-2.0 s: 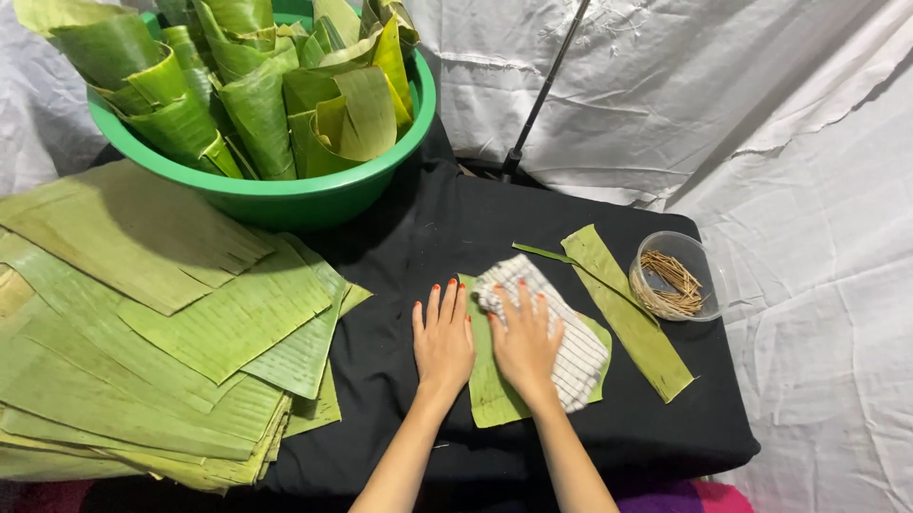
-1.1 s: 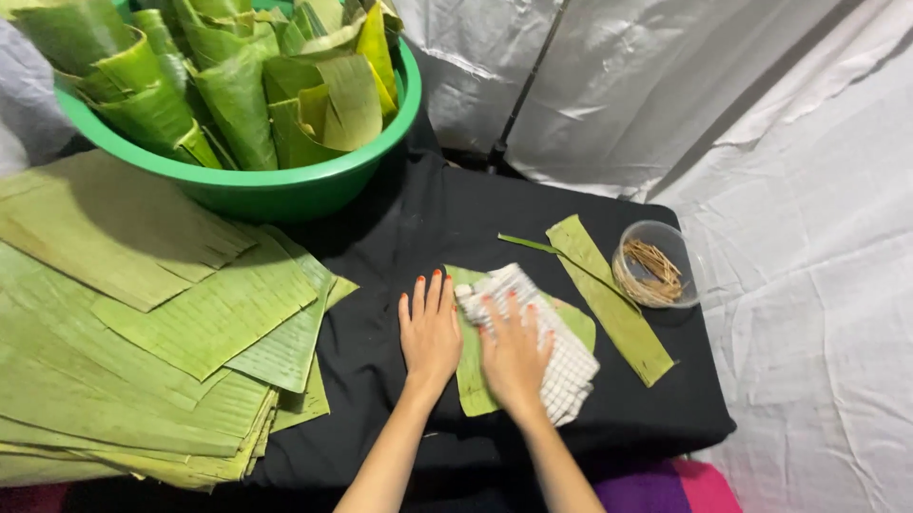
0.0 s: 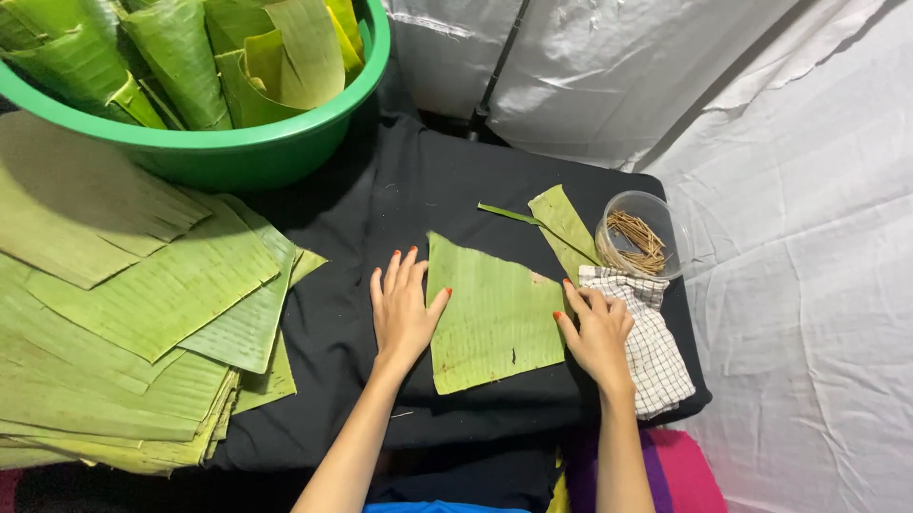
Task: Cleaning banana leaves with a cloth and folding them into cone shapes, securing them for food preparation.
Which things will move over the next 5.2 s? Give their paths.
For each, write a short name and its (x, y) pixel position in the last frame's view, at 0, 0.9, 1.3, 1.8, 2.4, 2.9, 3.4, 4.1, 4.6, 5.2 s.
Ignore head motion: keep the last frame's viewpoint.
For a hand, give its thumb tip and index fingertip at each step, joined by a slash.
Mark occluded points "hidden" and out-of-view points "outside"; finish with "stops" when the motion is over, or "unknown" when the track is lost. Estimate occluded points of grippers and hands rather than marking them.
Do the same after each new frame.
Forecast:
white checkered cloth: (645, 342) (645, 342) (631, 337) (644, 328) (477, 309) (547, 314) (501, 302) (553, 319) (539, 321) (656, 353)
banana leaf piece with brown spot and slit: (494, 313) (505, 255) (484, 315) (490, 318) (520, 310) (478, 318) (462, 322) (477, 320) (472, 321) (490, 322)
left hand: (448, 292)/(426, 268) (437, 267)/(454, 254) (415, 328)/(429, 309) (432, 347)/(430, 276) (434, 351)/(420, 272) stops
right hand: (555, 314)/(563, 284) (602, 276)/(603, 268) (606, 321)/(612, 299) (649, 312)/(654, 290) (440, 277)/(441, 256) (526, 282)/(528, 264) (479, 277)/(480, 256) (524, 292)/(527, 274) (514, 295)/(513, 278) (624, 324)/(618, 298)

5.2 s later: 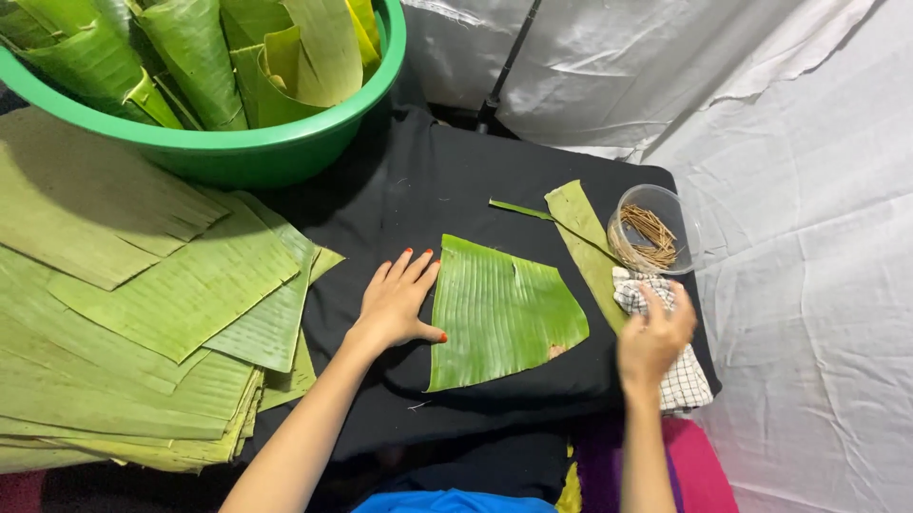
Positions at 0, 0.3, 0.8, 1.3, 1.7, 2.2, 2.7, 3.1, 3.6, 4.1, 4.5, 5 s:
banana leaf piece with brown spot and slit: (502, 313) (500, 311) (503, 317) (507, 280) (497, 296) (492, 303) (508, 305) (485, 319) (454, 312) (462, 300) (457, 300) (445, 303)
left hand: (444, 342)/(433, 264) (442, 342)/(435, 265) (460, 315)/(436, 289) (444, 279)/(453, 269) (446, 317)/(454, 320) (403, 281)/(421, 270) (448, 333)/(451, 326) (453, 299)/(449, 274) (446, 288)/(452, 281) (455, 289)/(424, 261) (456, 298)/(442, 281) (459, 307)/(451, 290)
right hand: (635, 314)/(629, 288) (541, 299)/(551, 264) (542, 303)/(555, 276) (562, 276)/(565, 264) (571, 287)/(557, 280) (550, 306)/(572, 274) (553, 285)/(563, 270) (520, 310)/(517, 293) (478, 331)/(472, 318) (493, 338)/(507, 285) (491, 342)/(506, 303) (470, 337)/(476, 287)

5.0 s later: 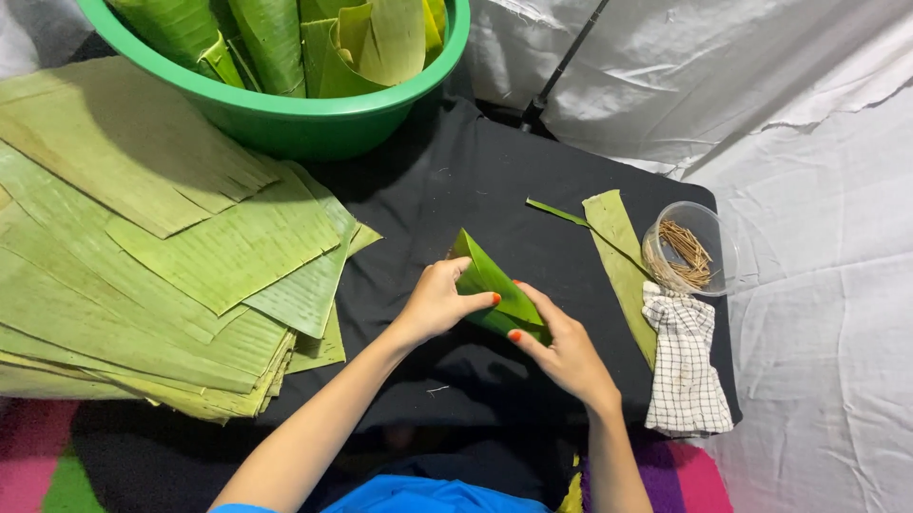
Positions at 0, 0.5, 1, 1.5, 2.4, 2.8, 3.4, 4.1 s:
banana leaf piece with brown spot and slit: (499, 292) (509, 285) (511, 289) (518, 290) (528, 295) (495, 304) stops
left hand: (500, 301)/(493, 284) (499, 286)/(485, 270) (492, 292)/(488, 272) (498, 287)/(484, 273) (475, 358)/(496, 305) (464, 326)/(475, 267) (170, 262)/(152, 239) (189, 237)/(164, 215)
right hand: (508, 332)/(518, 284) (535, 335)/(541, 304) (563, 326)/(557, 301) (562, 319)/(563, 304) (581, 325)/(580, 306) (565, 313)/(568, 295) (365, 230)/(369, 211) (346, 240)/(354, 207)

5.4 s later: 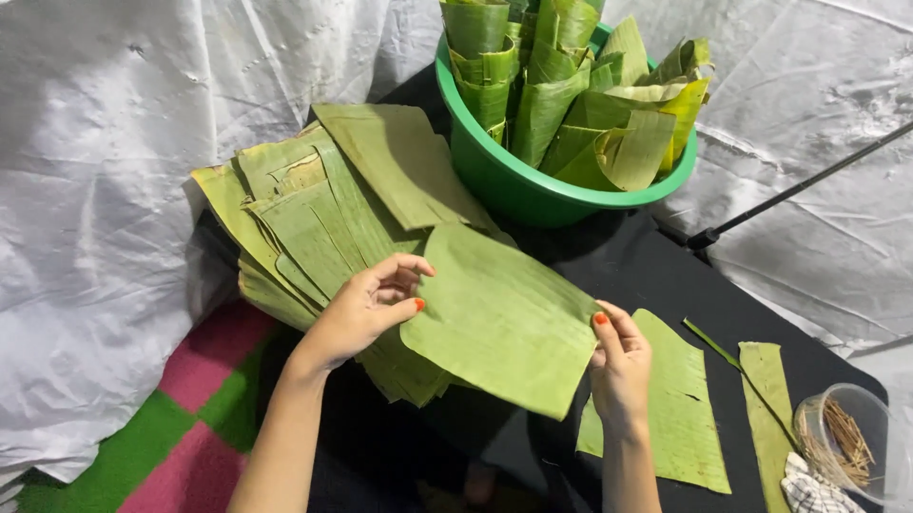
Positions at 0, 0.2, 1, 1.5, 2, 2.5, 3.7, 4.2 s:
white checkered cloth: (816, 492) (816, 492) (816, 492) (816, 492) outside (853, 461) (781, 464) (786, 476)
light green banana leaf piece: (502, 319) (504, 320) (559, 326) (690, 433) (712, 435) (700, 426) (661, 414) (666, 413)
left hand: (416, 311)/(433, 282) (416, 350)/(440, 328) (485, 318)/(496, 291) (610, 412)/(625, 391) (626, 408)/(636, 391) (623, 412)/(635, 373) (617, 412)/(622, 374) (617, 413)/(622, 373)
right hand: (598, 321)/(591, 305) (610, 326)/(606, 309) (627, 353)/(652, 326) (734, 469)/(761, 457) (785, 506)/(834, 505) (763, 485)/(775, 455) (684, 426)/(702, 405) (697, 433)/(714, 413)

